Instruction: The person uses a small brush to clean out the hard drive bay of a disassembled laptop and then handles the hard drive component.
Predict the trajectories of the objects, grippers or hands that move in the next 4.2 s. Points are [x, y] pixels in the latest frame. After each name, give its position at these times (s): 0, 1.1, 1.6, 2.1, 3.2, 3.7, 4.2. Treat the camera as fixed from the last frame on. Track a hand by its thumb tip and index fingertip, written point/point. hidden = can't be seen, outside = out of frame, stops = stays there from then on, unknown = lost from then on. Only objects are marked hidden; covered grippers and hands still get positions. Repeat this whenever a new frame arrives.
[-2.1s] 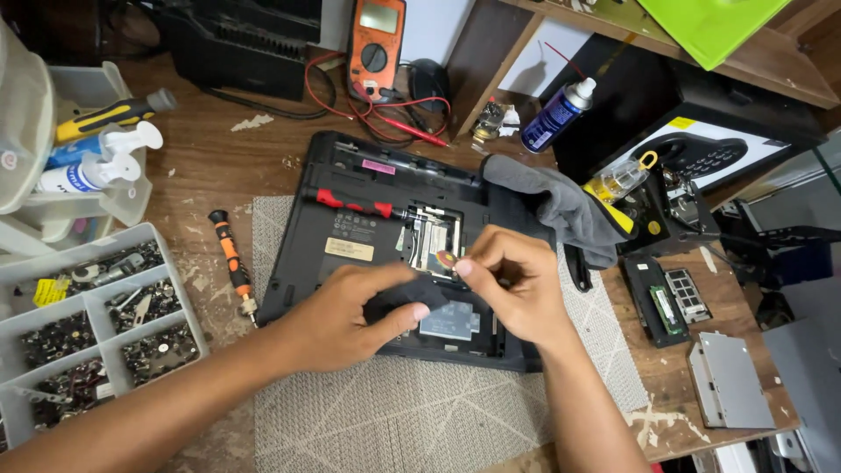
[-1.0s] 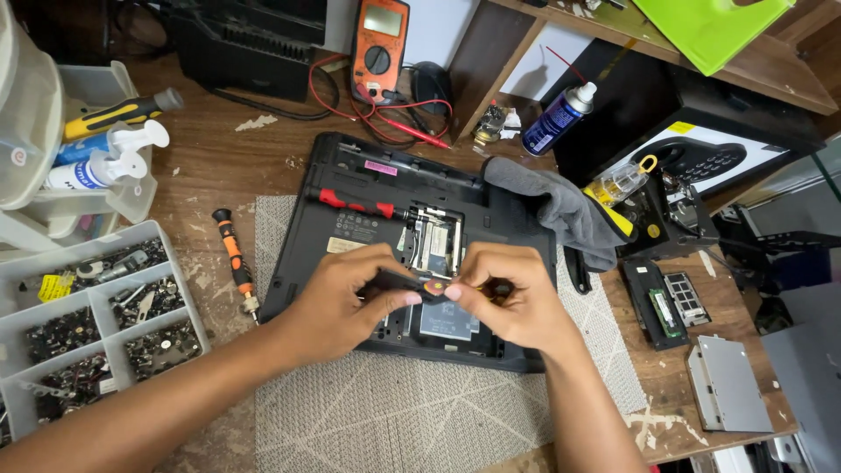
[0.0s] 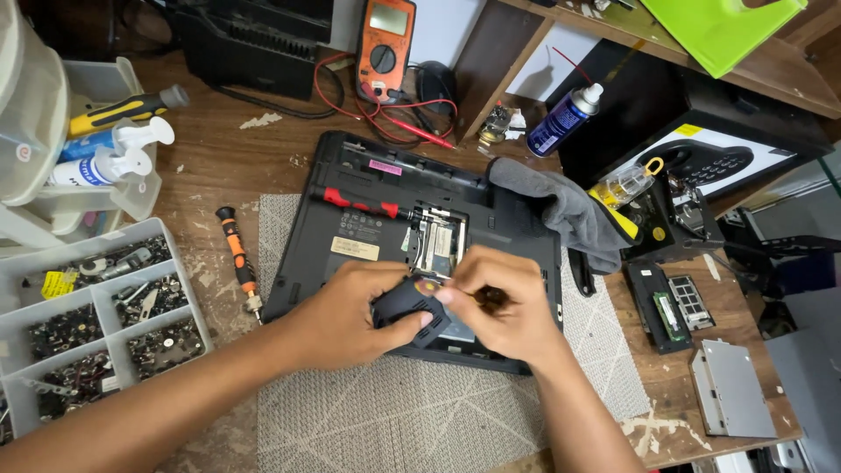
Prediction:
black vented laptop cover panel: [407, 307] [416, 284] [419, 276] [419, 277] [409, 267] [407, 267] [404, 259]
small yellow-handled brush: [452, 293] [444, 270] [439, 317] [455, 255] [444, 296] [446, 297] [451, 259]
left hand: [425, 308]/[414, 321] [433, 323]/[417, 241] [429, 316]/[439, 237] [429, 315]/[439, 242] [428, 312]/[427, 225] [425, 312]/[418, 235] [417, 292]/[411, 222]
right hand: [434, 286]/[458, 308] [438, 263]/[445, 282] [422, 315]/[440, 327] [450, 249]/[458, 273] [419, 290]/[440, 312] [426, 293]/[450, 311] [446, 252]/[460, 277]

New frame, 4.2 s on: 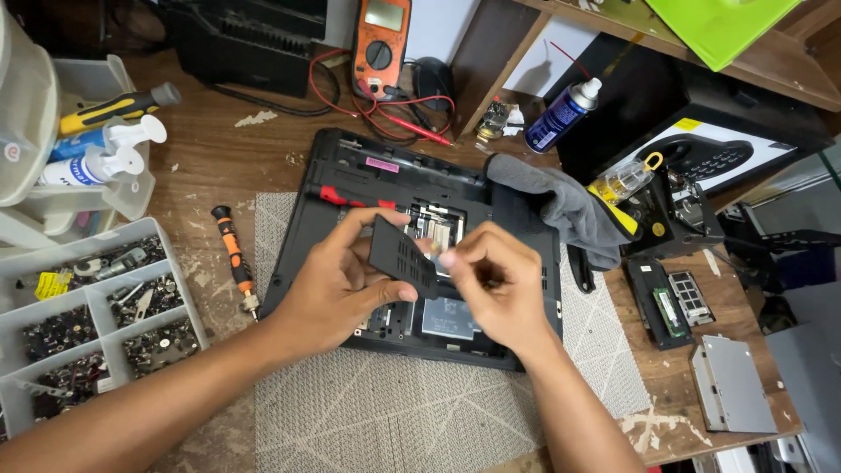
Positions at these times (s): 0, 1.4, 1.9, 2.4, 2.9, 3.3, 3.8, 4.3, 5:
small yellow-handled brush: [448, 258] [439, 285] [443, 264] [445, 259] [443, 268] [443, 284] [445, 292] [440, 304] [443, 283]
left hand: [414, 291]/[407, 221] [422, 308]/[411, 235] [413, 290]/[409, 218] [409, 285]/[403, 212] [416, 295]/[408, 222] [414, 289]/[405, 220] stops
right hand: [443, 251]/[457, 276] [426, 280]/[445, 302] [437, 258]/[453, 282] [437, 254]/[456, 279] [434, 262]/[451, 289] [430, 275]/[449, 300] [429, 285]/[454, 306] [424, 300]/[452, 317] [433, 274]/[451, 296]

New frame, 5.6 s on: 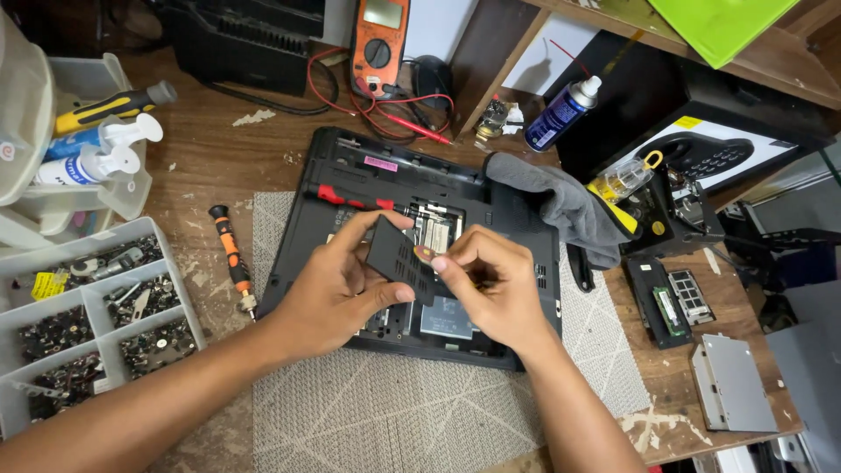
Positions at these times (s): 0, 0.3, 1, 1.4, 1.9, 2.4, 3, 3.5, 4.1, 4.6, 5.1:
black vented laptop cover panel: [398, 260] [396, 258] [391, 252] [390, 252] [386, 251] [386, 251] [390, 253] [389, 250] [387, 247] [388, 250] [391, 254]
small yellow-handled brush: [444, 261] [442, 262] [443, 259] [443, 260] [443, 266] [443, 263] [441, 264] [440, 291] [446, 291] [449, 296] [441, 282]
left hand: [405, 290]/[402, 222] [408, 289]/[407, 219] [403, 280]/[399, 212] [404, 278]/[396, 209] [401, 276]/[394, 209] [401, 277]/[393, 210] [406, 281]/[397, 212] [409, 283]/[400, 212] [401, 273]/[393, 208] [405, 278]/[394, 211] [407, 284]/[401, 216]
right hand: [435, 256]/[456, 280] [434, 258]/[455, 281] [437, 257]/[455, 279] [438, 256]/[455, 279] [436, 262]/[454, 282] [435, 260]/[452, 280] [435, 259]/[452, 282] [426, 284]/[449, 303] [430, 286]/[454, 301] [432, 295]/[458, 308] [430, 278]/[452, 297]

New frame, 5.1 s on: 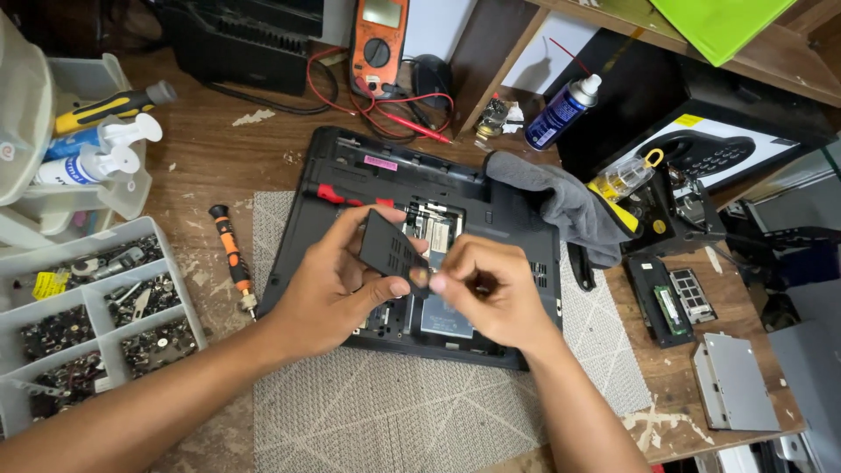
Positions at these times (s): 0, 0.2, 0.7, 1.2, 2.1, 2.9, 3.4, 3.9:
black vented laptop cover panel: [392, 252] [390, 250] [391, 247] [390, 249] [394, 259] [399, 272] [401, 274] [396, 268]
small yellow-handled brush: [442, 281] [446, 270] [439, 268] [449, 259] [465, 243] [459, 279] [451, 265] [423, 282]
left hand: [408, 283]/[402, 215] [405, 277]/[398, 209] [408, 276]/[400, 208] [400, 274]/[391, 209] [402, 284]/[411, 213] [418, 298]/[425, 227] [418, 301]/[429, 235] [414, 290]/[425, 224]
right hand: [431, 277]/[453, 296] [437, 266]/[459, 287] [430, 265]/[451, 288] [442, 255]/[459, 278] [457, 237]/[474, 263] [444, 281]/[465, 294] [433, 263]/[456, 278] [413, 286]/[437, 298]

